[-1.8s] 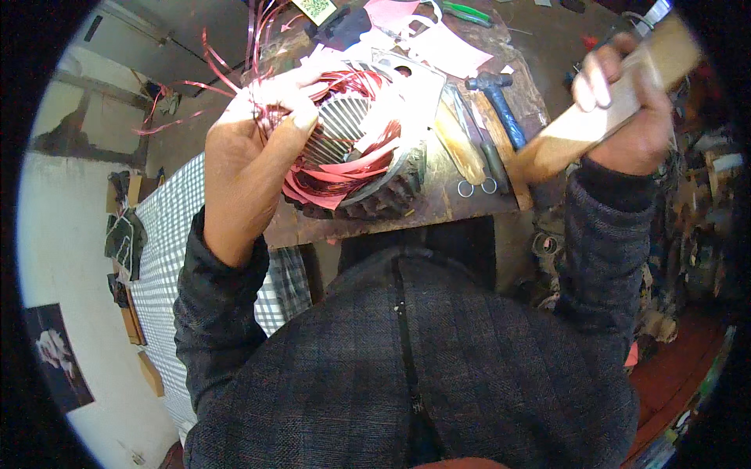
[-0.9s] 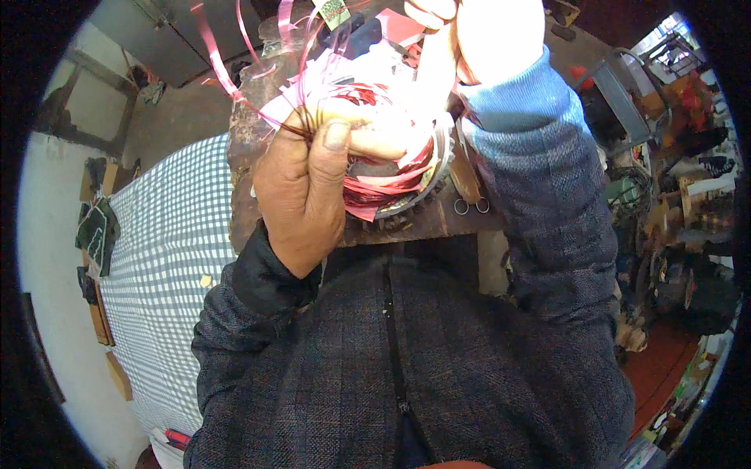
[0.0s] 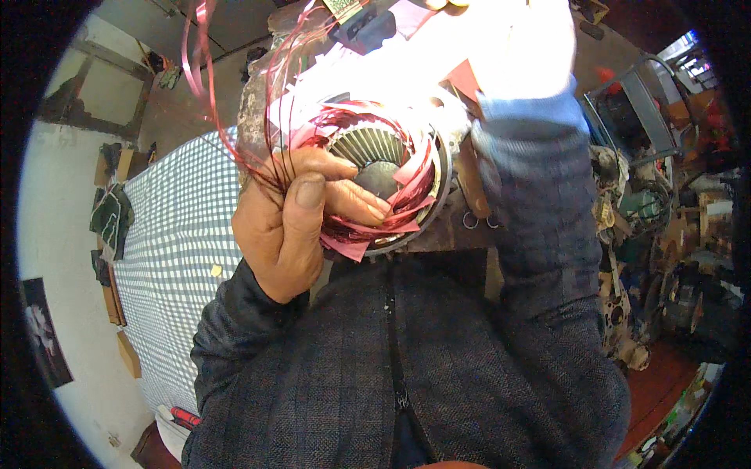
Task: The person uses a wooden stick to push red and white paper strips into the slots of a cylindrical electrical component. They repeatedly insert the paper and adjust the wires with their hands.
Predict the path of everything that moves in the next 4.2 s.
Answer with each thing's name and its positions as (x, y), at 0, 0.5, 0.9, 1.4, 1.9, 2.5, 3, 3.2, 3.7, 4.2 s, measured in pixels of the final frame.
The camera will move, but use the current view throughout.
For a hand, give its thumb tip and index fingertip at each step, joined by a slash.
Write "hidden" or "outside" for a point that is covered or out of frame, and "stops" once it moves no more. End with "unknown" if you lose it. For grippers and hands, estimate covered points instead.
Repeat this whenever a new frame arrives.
flat wooden stick: (452, 41) (417, 11) (352, 40) (359, 33) (315, 40) (204, 51) (314, 40) (307, 49) (308, 58) (249, 111)
motor stator with copper windings and pink paper: (373, 174) (361, 175) (351, 178) (375, 172) (380, 168) (385, 165) (363, 168) (370, 164) (379, 160) (374, 168)
left hand: (310, 174)/(347, 161) (327, 182)/(358, 175) (353, 185)/(370, 170) (340, 137)/(321, 82) (350, 140)/(356, 127) (362, 139)/(361, 122) (375, 163)/(324, 116) (356, 157)/(359, 132) (361, 157)/(361, 129) (359, 151)/(354, 117)
right hand: outside outside outside outside outside (175, 70)/(194, 37) outside outside outside (183, 32)/(203, 39)

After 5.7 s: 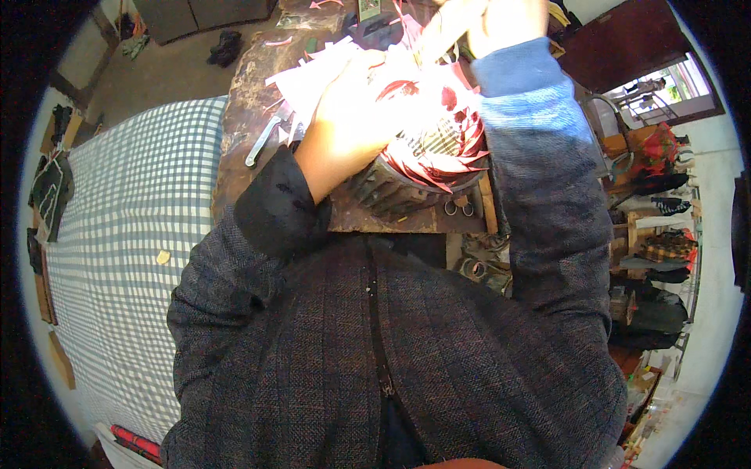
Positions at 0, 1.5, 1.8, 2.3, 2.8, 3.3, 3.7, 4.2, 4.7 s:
flat wooden stick: (453, 21) (427, 14) (601, 40) (550, 117) (477, 168) (477, 173) (485, 198) stops
left hand: (409, 109)/(398, 66) (414, 100)/(394, 59) (408, 100)/(403, 60) (406, 63)/(398, 69) (406, 66)/(403, 56) (406, 64)/(396, 64) (408, 62)/(398, 65) (396, 66)/(386, 65) (391, 58)/(391, 63)
right hand: outside outside/(439, 14) unknown

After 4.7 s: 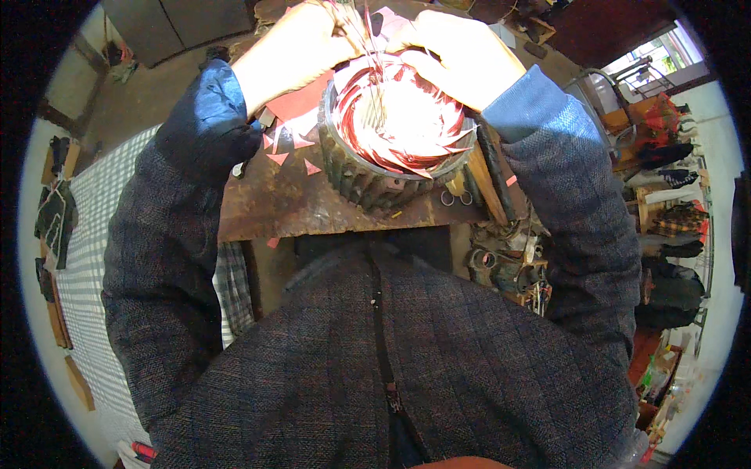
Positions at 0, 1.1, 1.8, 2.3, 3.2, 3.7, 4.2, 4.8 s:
motor stator with copper windings and pink paper: (394, 129) (392, 127) (420, 138) (421, 139) (427, 137) (430, 147) (430, 155) (436, 157)
left hand: (357, 48)/(358, 53) (386, 46)/(383, 52) (408, 45)/(397, 49) (407, 50)/(403, 53) (417, 67)/(420, 69) (416, 69)/(415, 63) (424, 72)/(423, 69) (429, 69)/(427, 65)
right hand: (408, 60)/(402, 44) (428, 41)/(427, 38) (415, 56)/(444, 55) (424, 52)/(437, 50) (456, 63)/(466, 66) (451, 67)/(459, 73) (454, 82)/(464, 74) (448, 80)/(478, 77)

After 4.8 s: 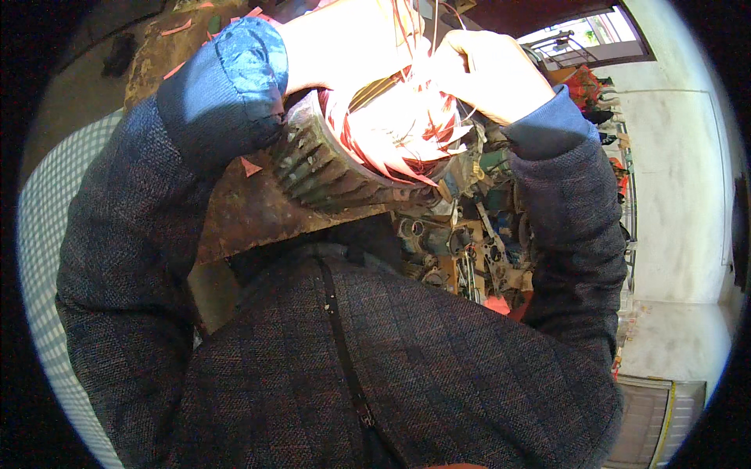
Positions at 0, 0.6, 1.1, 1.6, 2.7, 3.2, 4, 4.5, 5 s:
motor stator with copper windings and pink paper: (373, 138) (374, 134) (372, 136) (368, 132) (361, 121) stops
pale yellow piece of food: hidden hidden hidden hidden hidden hidden (74, 303) (475, 391) hidden
left hand: (408, 55)/(402, 48) (439, 61)/(437, 50) (429, 73)/(422, 70) (423, 52)/(416, 55) (93, 335)/(96, 336) (110, 306)/(104, 318) (68, 309)/(72, 303) (457, 414)/(461, 367) (520, 415)/(543, 394)
right hand: (431, 70)/(461, 70) (450, 68)/(453, 71) (437, 77)/(446, 81) (461, 142)/(455, 138) (369, 232)/(373, 229) (370, 238)/(374, 236) (358, 242)/(365, 240) stops

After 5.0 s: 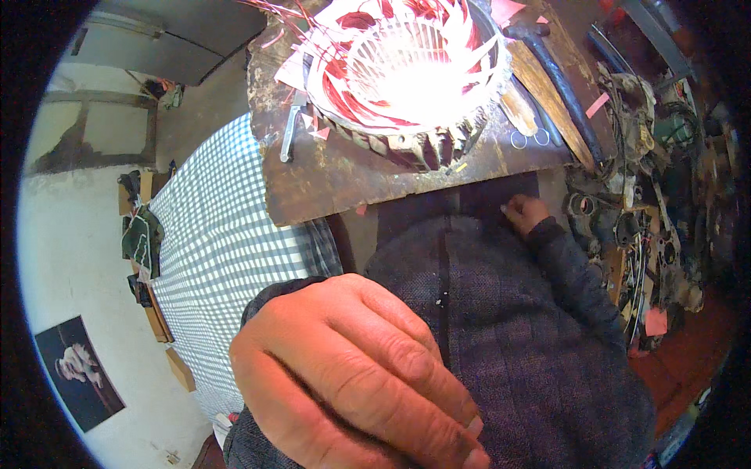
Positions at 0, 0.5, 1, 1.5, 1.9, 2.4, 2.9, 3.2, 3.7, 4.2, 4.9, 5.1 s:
left hand: outside (356, 456)/(376, 464) (388, 262)/(391, 202) (311, 180)/(269, 117) (297, 16)/outside outside (279, 6)/outside (64, 112)/(126, 42) unknown
right hand: (501, 209)/(509, 209) (501, 208)/(511, 209) (499, 209)/(509, 209) (497, 207)/(504, 206) (497, 206)/(503, 206) (500, 203)/(504, 209) (501, 202)/(505, 208) (501, 201)/(505, 203) (504, 204)/(508, 204) (548, 150)/(547, 146) (477, 2)/outside (468, 12)/outside

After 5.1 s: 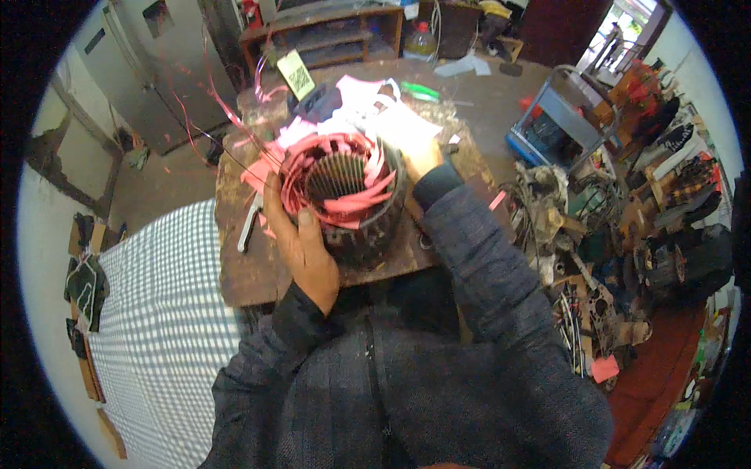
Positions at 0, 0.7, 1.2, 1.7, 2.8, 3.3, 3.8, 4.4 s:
flat wooden stick: (446, 197) (446, 197) (446, 197) (446, 197) (446, 197) (426, 175) (433, 169) (500, 116)
motor stator with copper windings and pink paper: (343, 193) (343, 193) (315, 203) (319, 203) (327, 181) stops
left hand: (304, 207)/(278, 177) (281, 198)/(266, 168) (219, 157)/(258, 130) (243, 202)/(262, 174) (273, 91)/(285, 80) (326, 102)/(319, 82) (324, 112)/(322, 99) (292, 97)/(285, 80)
right hand: (393, 140)/(389, 127) (407, 150)/(412, 142) (418, 222)/(421, 194) (396, 169)/(389, 160) (418, 220)/(425, 201) (431, 203)/(441, 183) (444, 184)/(446, 174) (537, 61)/(524, 18)

